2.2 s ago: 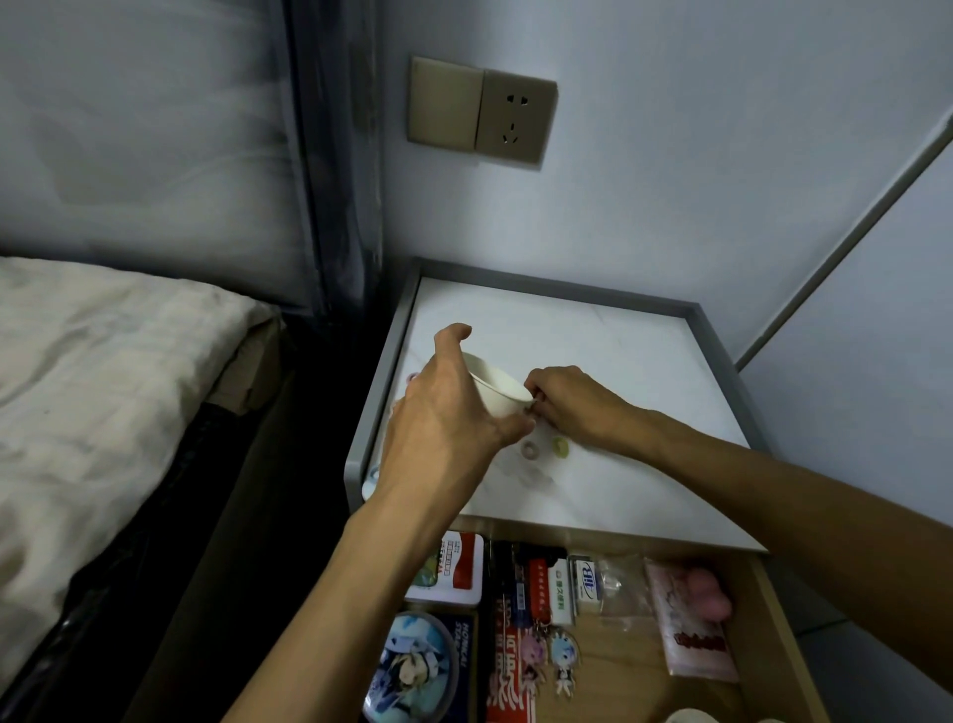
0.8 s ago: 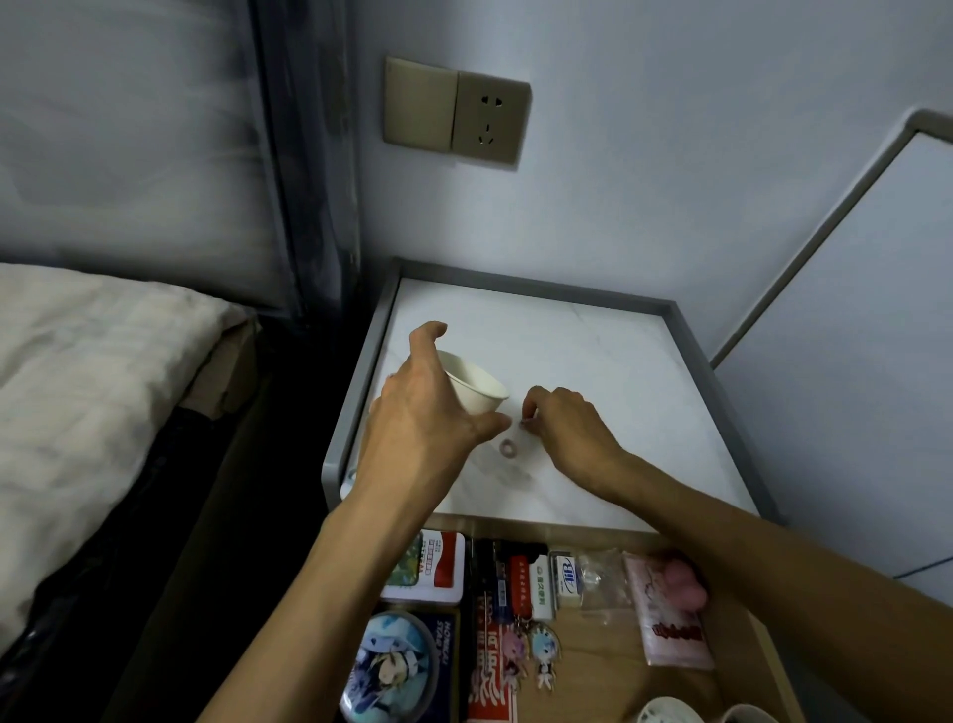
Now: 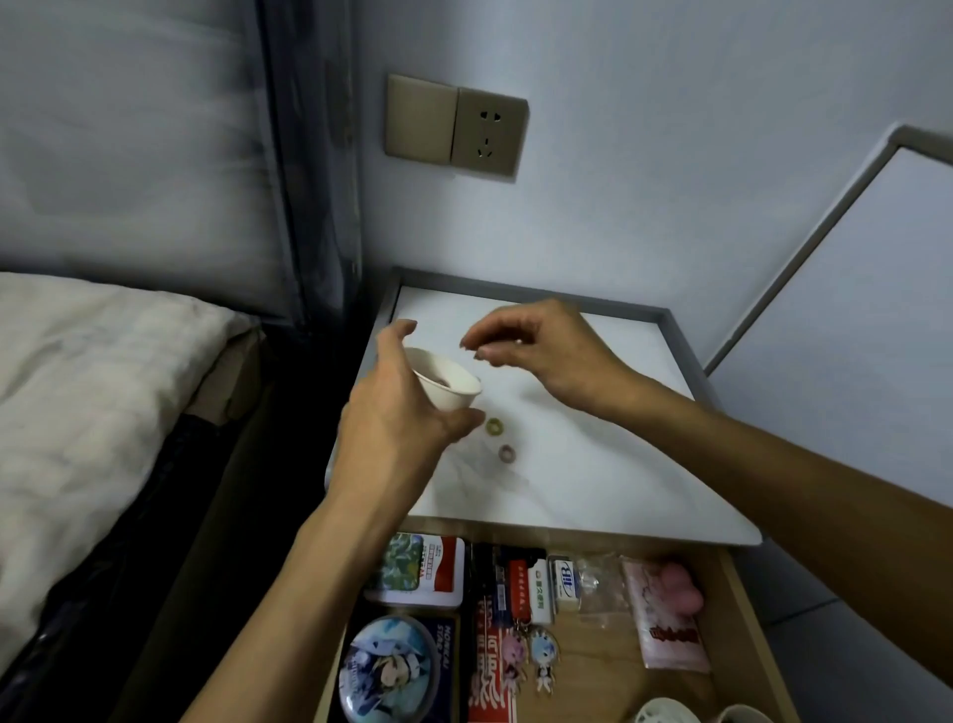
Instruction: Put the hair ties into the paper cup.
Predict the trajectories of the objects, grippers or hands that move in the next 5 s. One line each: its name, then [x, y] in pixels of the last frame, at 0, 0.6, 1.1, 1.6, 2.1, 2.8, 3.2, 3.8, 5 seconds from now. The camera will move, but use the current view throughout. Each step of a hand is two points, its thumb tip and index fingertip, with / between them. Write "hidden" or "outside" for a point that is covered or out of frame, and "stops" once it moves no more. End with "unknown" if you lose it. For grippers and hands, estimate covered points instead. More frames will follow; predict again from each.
white paper cup: [444, 383] [380, 368] [372, 375] [370, 368] [326, 363] [347, 367] [362, 369] [307, 364] [355, 372]
pale pink hair tie: [506, 453] [489, 420] [476, 396] hidden hidden hidden hidden hidden hidden
bunch of pink hair ties: [425, 370] [425, 370] [425, 370] [425, 370] [399, 388] hidden hidden hidden hidden
yellow hair tie: hidden hidden [394, 396] [394, 396] [394, 396] [394, 396] [394, 396] hidden [356, 366]
left hand: [483, 408]/[407, 311] [431, 386]/[343, 301] [419, 393]/[333, 305] [411, 391]/[328, 301] [377, 382]/[284, 294] [394, 390]/[309, 301] [403, 391]/[324, 300] [360, 383]/[266, 297] [404, 399]/[324, 302]
right hand: [484, 369]/[470, 353] [481, 397]/[471, 390] [472, 381]/[465, 383] [393, 316]/[381, 317] [407, 400]/[414, 388] [456, 377]/[457, 384] [359, 346]/[336, 328] [368, 413]/[380, 389] [408, 331]/[388, 322]

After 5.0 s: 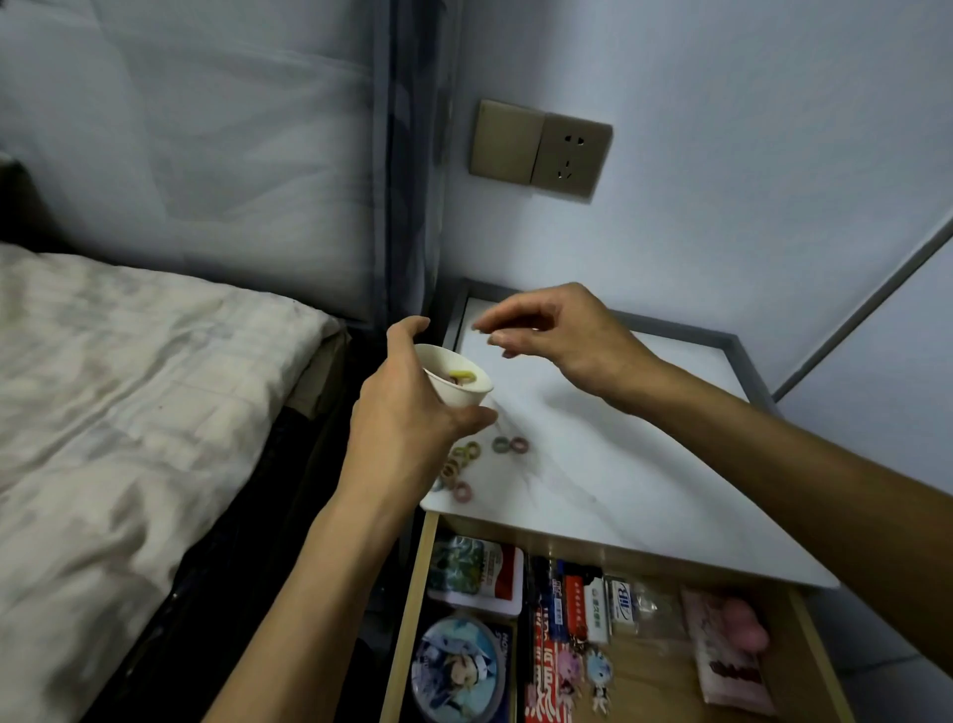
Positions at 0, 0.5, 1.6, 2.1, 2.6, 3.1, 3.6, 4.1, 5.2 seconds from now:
white paper cup: [453, 380] [435, 371] [478, 387] [395, 350] [416, 359] [439, 371] [446, 372] [458, 359] [420, 357]
yellow hair tie: [463, 376] [444, 369] hidden hidden hidden hidden hidden hidden hidden
pair of green and pink hair ties: [511, 444] [485, 439] hidden hidden hidden hidden hidden hidden hidden
bunch of yellow and peach hair ties: [457, 462] [457, 462] [457, 462] [457, 462] [477, 458] [499, 442] [520, 427] [464, 357] hidden
blue hair tie: [436, 480] [436, 480] [436, 480] [436, 480] [436, 480] [436, 480] [436, 480] hidden [468, 439]
left hand: [497, 410]/[428, 314] [485, 396]/[409, 308] [517, 409]/[450, 310] [447, 369]/[354, 288] [463, 380]/[381, 295] [483, 393]/[410, 306] [490, 398]/[421, 308] [508, 384]/[428, 291] [473, 378]/[387, 301]
right hand: [500, 345]/[482, 335] [453, 453]/[459, 433] [469, 368]/[442, 345] [466, 430]/[468, 406] [469, 461]/[469, 456] [518, 426]/[509, 429] [513, 403]/[502, 402] [503, 291]/[492, 288] [468, 425]/[476, 429]

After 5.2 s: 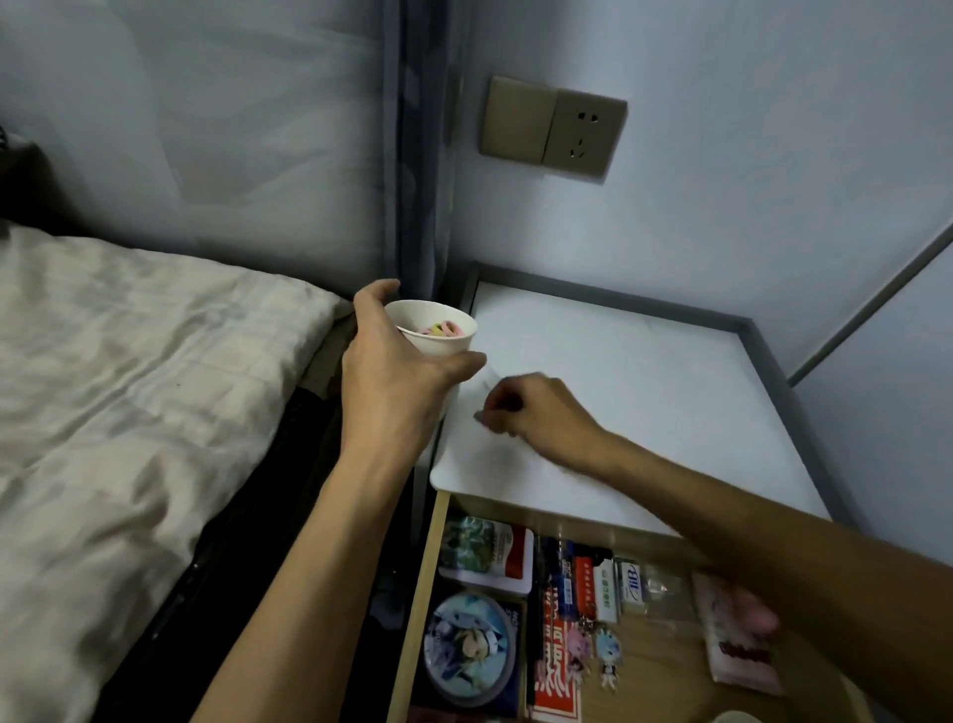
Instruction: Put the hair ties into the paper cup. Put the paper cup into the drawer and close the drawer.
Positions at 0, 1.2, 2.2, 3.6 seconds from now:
white paper cup: [432, 334] [726, 569] outside hidden
wooden nightstand drawer: [614, 626] [614, 626] [614, 626] [619, 569]
left hand: [485, 354]/[398, 277] [806, 632]/[725, 520] [636, 706]/[639, 699] [572, 535]/[566, 495]
right hand: [479, 404]/[487, 408] [717, 549]/[714, 564] [701, 689]/[681, 659] [654, 574]/[645, 491]

